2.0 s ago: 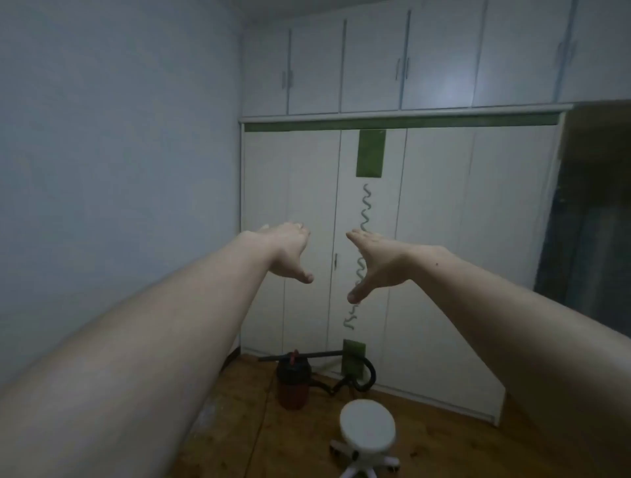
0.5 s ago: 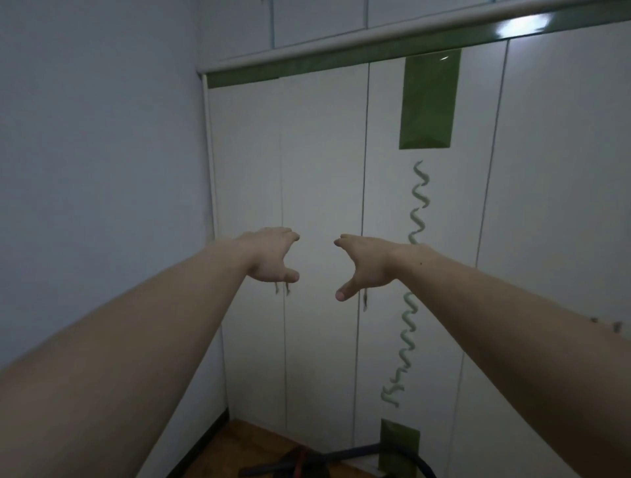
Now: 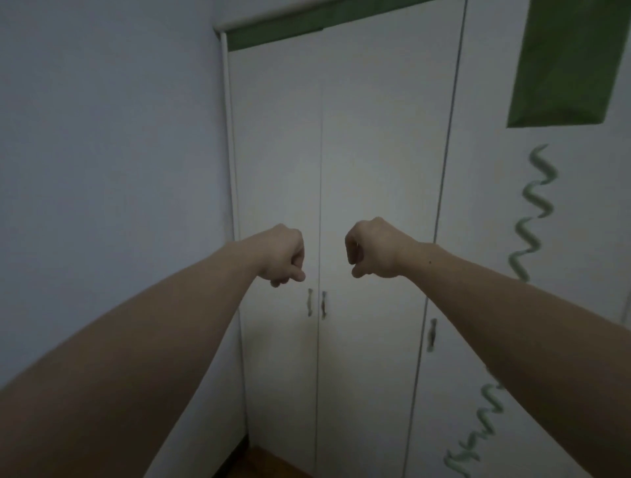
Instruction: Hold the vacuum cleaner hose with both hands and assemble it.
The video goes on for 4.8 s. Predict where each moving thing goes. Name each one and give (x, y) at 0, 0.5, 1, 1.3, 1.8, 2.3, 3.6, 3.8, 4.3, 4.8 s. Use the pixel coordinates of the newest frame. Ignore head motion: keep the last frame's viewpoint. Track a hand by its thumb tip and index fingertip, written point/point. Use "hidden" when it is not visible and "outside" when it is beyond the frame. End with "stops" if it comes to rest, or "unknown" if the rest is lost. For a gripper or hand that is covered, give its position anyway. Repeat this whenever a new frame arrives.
left hand: (299, 277)/(284, 278) (256, 258)/(245, 239) (235, 283)/(215, 261) (249, 382)/(234, 366) outside/(266, 472) outside outside stops
right hand: (356, 275)/(357, 264) (264, 263)/(267, 246) (243, 284)/(241, 262) (258, 372)/(257, 348) outside outside outside outside outside outside

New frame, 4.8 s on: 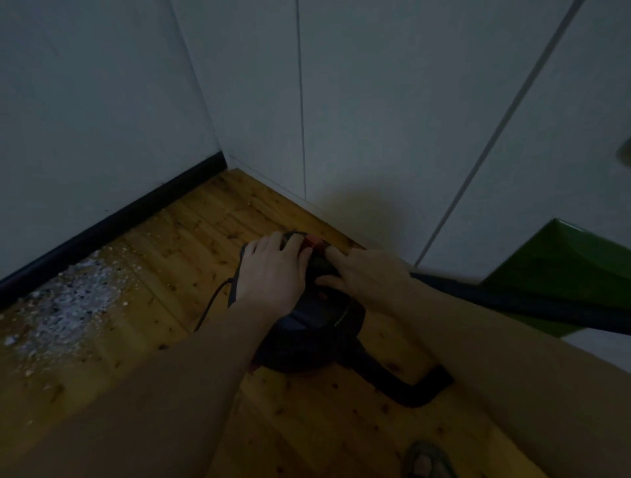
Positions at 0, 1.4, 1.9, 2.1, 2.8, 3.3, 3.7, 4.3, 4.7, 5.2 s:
black vacuum hose with wand: (434, 284) (442, 273) (298, 258) (236, 266) outside hidden hidden hidden hidden hidden
left hand: (304, 248)/(296, 245) (146, 166)/(178, 189) (91, 185)/(95, 207) (63, 208)/(62, 222) outside/(28, 161) (29, 143)/(54, 182) outside unknown
right hand: (312, 276)/(330, 251) (333, 247)/(330, 214) (276, 236)/(270, 201) (227, 259)/(225, 224) (236, 251)/(226, 210) (201, 309)/(195, 225) unknown

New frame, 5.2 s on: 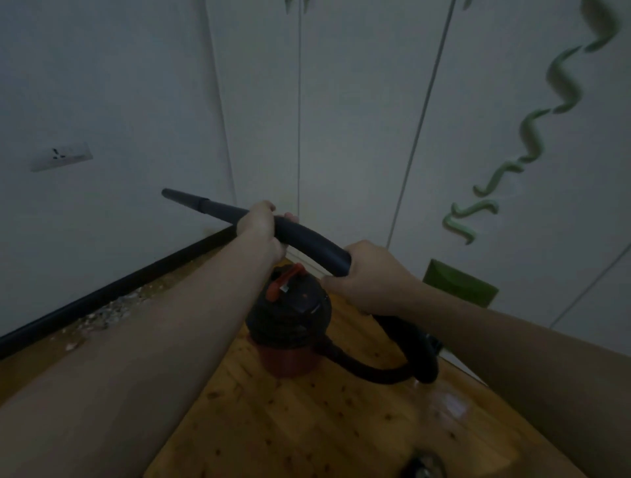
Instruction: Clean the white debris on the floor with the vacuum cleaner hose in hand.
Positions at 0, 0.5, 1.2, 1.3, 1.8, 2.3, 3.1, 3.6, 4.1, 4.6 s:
black and red vacuum cleaner canister: (289, 318) (289, 318) (295, 322) (292, 327) (278, 344) (273, 371) (270, 382) (270, 380) (264, 367) (264, 368)
black vacuum hose with wand: (276, 227) (319, 224) (320, 241) (317, 240) (301, 241) (304, 266) (302, 277) (293, 268) (283, 256) (283, 261)
left hand: (276, 209)/(273, 218) (298, 249)/(300, 259) (305, 284)/(289, 274) (306, 288)/(285, 277) (298, 313)/(270, 294) (295, 344)/(261, 316) (294, 356)/(260, 322) (281, 320)/(267, 331) (270, 310)/(260, 320) (269, 309)/(261, 319)
right hand: (321, 279)/(338, 278) (339, 260)/(355, 265) (329, 252)/(342, 270) (327, 251)/(339, 271) (314, 252)/(332, 272) (313, 274)/(329, 298) (307, 284)/(326, 304) (298, 275)/(315, 299) (286, 262)/(300, 286) (288, 269)/(302, 287)

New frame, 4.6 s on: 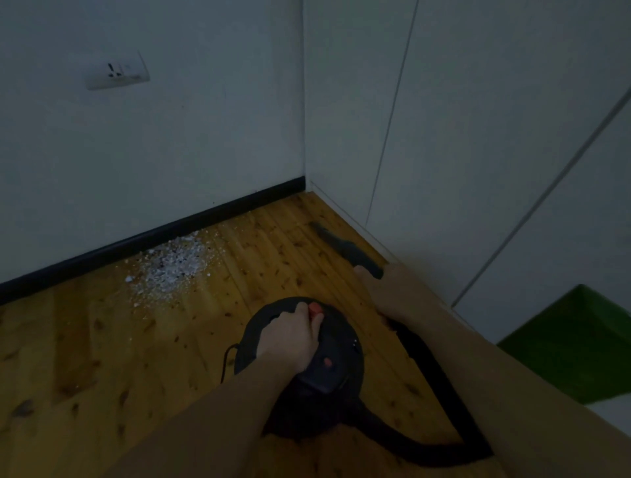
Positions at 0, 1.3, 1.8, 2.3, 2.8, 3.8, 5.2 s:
black and red vacuum cleaner canister: (304, 370) outside outside outside outside outside outside
black vacuum hose with wand: (351, 251) (356, 471) (399, 477) (401, 434) (372, 359) (313, 404) (233, 372)
left hand: (321, 310)/(308, 319) (316, 450)/(290, 466) (335, 450)/(308, 452) (342, 450)/(315, 450) (350, 439)/(328, 444) outside/(272, 468) outside/(238, 438)
right hand: (357, 265)/(372, 295) outside outside outside (379, 390)/(395, 408) (322, 426)/(342, 450) (244, 392)/(268, 407)

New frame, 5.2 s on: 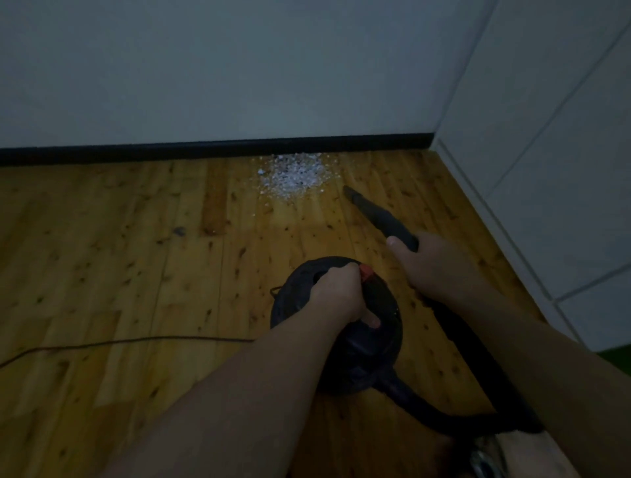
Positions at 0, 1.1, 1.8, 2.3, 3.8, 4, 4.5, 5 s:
black and red vacuum cleaner canister: (340, 327) (309, 360) (295, 363) (290, 355) outside outside outside (274, 409)
black vacuum hose with wand: (385, 221) (350, 250) (307, 271) (309, 266) outside (327, 477) (323, 351) (329, 284)
left hand: (378, 327)/(355, 284) (344, 354)/(310, 307) (330, 360)/(300, 308) (325, 351)/(296, 307) outside outside (292, 403)/(270, 425) (298, 331)/(276, 349)
right hand: (391, 236)/(400, 260) (370, 267)/(382, 295) (334, 290)/(347, 310) (340, 286)/(347, 310) outside outside (344, 371)/(371, 397) (340, 300)/(360, 336)

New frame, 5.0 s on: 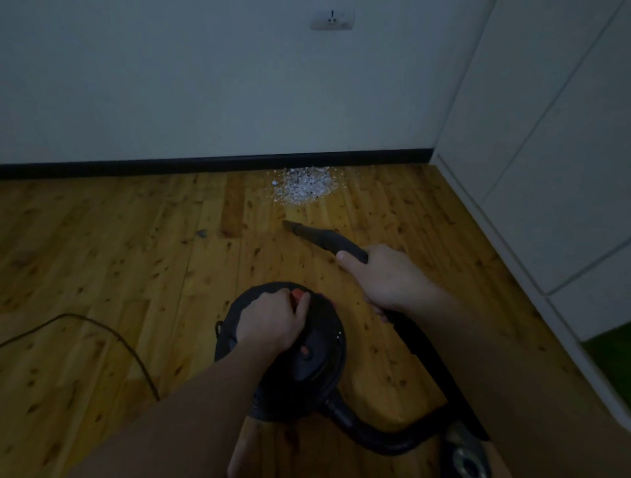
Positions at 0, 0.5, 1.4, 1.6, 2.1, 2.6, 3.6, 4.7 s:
black and red vacuum cleaner canister: (286, 352) (280, 328) (278, 298) (277, 288) (275, 270) (268, 273) (278, 289) (306, 287)
black vacuum hose with wand: (331, 240) (320, 219) (302, 198) (297, 191) (285, 179) (263, 183) (294, 194) (350, 198)
left hand: (307, 290)/(288, 307) (304, 270)/(288, 287) (301, 248)/(283, 262) (299, 240)/(282, 253) (299, 225)/(281, 237) (289, 230)/(273, 242) (303, 239)/(288, 254) (333, 238)/(317, 253)
right hand: (339, 249)/(354, 283) (330, 229)/(347, 263) (311, 208)/(325, 237) (304, 201)/(318, 227) (294, 189)/(307, 211) (271, 193)/(285, 216) (302, 204)/(317, 225) (358, 212)/(374, 234)

